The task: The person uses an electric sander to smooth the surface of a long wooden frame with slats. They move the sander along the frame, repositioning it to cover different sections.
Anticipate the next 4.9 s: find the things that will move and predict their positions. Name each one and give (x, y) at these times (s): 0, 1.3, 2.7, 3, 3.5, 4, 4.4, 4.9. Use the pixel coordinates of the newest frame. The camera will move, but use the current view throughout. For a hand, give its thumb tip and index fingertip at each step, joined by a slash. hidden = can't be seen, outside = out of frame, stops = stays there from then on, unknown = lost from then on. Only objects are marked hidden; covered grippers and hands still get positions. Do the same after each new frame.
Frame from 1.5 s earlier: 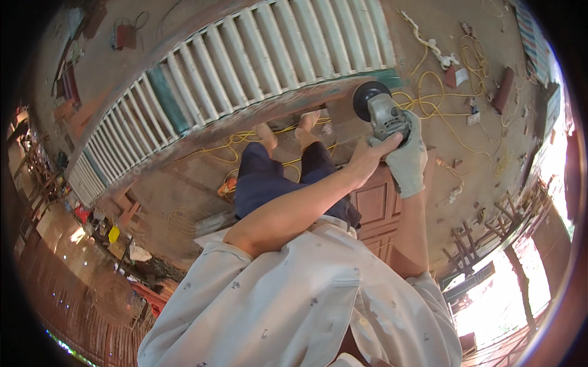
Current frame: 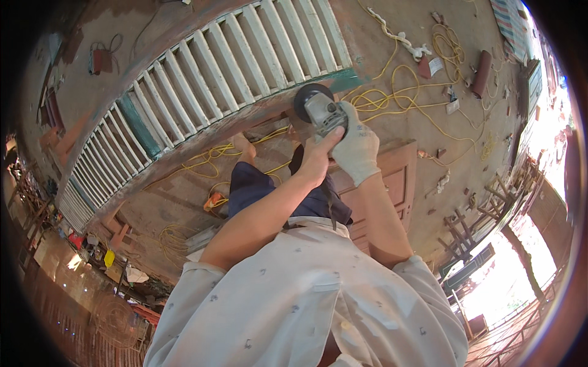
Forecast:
electric disc sander: (324, 113) (361, 99) (337, 113) (401, 93) (409, 127) (438, 147) (444, 168) (448, 163)
left hand: (339, 129)/(344, 128) (373, 115)/(372, 117) (356, 128)/(357, 122) (411, 110)/(408, 116) (311, 137)/(307, 98) (256, 158)/(228, 133) (277, 192)/(273, 189) (288, 222)/(286, 205)
right hand: (326, 137)/(344, 105) (364, 122)/(376, 93) (349, 132)/(357, 103) (398, 111)/(413, 92) (404, 128)/(418, 114) (456, 130)/(444, 124) (442, 134)/(428, 128) (430, 126)/(413, 121)

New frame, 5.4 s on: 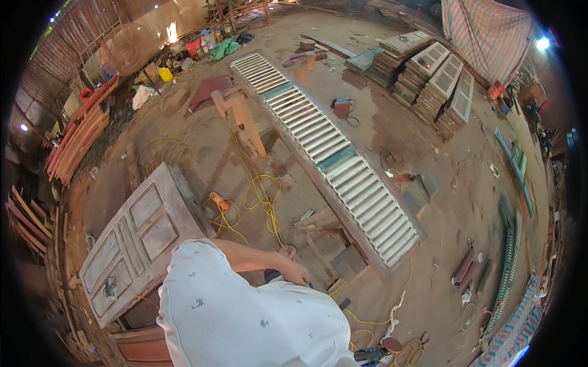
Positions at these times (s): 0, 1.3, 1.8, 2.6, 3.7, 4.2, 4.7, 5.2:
electric disc sander: (375, 354) (415, 366) (453, 301) (435, 266) (450, 256) (448, 252) (459, 231) (505, 146)
left hand: (305, 290)/(300, 289) (379, 253)/(356, 233) (381, 238)/(359, 229) (402, 218)/(395, 209) (397, 220)/(389, 213) (401, 223)/(392, 212) stops
right hand: (397, 329)/(388, 324) (426, 366)/(419, 356) (457, 298)/(449, 300) (437, 271)/(434, 274) (452, 263)/(449, 264) (451, 258)/(446, 260) (463, 237)/(457, 239) (510, 146)/(500, 139)

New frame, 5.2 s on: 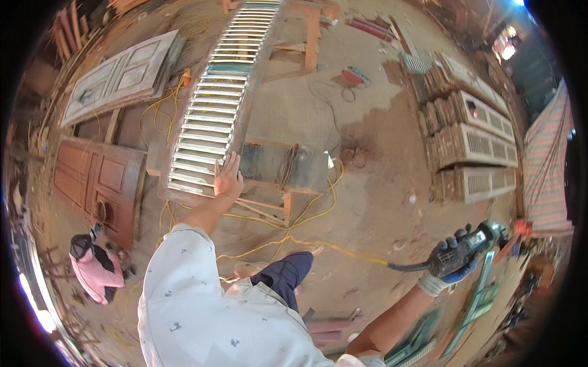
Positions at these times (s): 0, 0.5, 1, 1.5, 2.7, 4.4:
electric disc sander: (467, 248) (462, 168) (447, 68) (409, 34) outside outside
long slatted wooden shutter: (235, 55) (235, 55) (235, 55) (235, 55) (253, 37) outside
left hand: (238, 173)/(238, 155) (314, 170)/(309, 167) (459, 106)/(443, 97) (425, 55)/(420, 55) (259, 67)/(255, 69) (229, 6)/(222, 14)
right hand: (474, 256)/(468, 228) (471, 166)/(457, 156) (448, 75)/(442, 72) (418, 25)/(402, 27) outside outside

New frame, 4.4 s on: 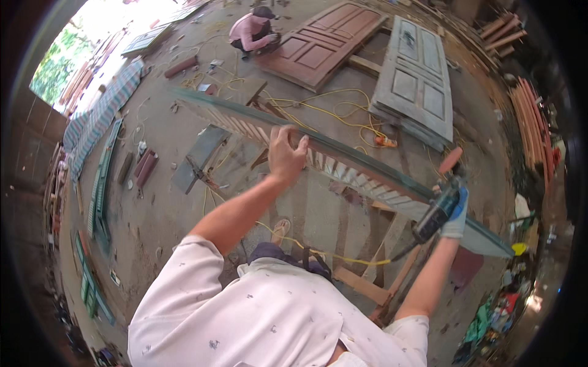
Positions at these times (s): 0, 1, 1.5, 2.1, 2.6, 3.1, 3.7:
electric disc sander: (441, 206) (356, 158) (323, 151) (205, 108) (168, 92) (161, 87) (163, 85)
long slatted wooden shutter: (335, 165) (249, 127) (247, 124) (222, 111) (202, 107) (198, 104) (198, 102)
left hand: (309, 138)/(297, 129) (223, 104)/(219, 94) (224, 107)/(221, 96) (184, 78)/(189, 85) (184, 93)/(190, 100) stops
right hand: (463, 182)/(450, 175) (366, 131)/(366, 133) (336, 127)/(329, 128) (200, 99)/(221, 88) (161, 97)/(177, 82) (154, 93)/(169, 78) (156, 93)/(170, 78)

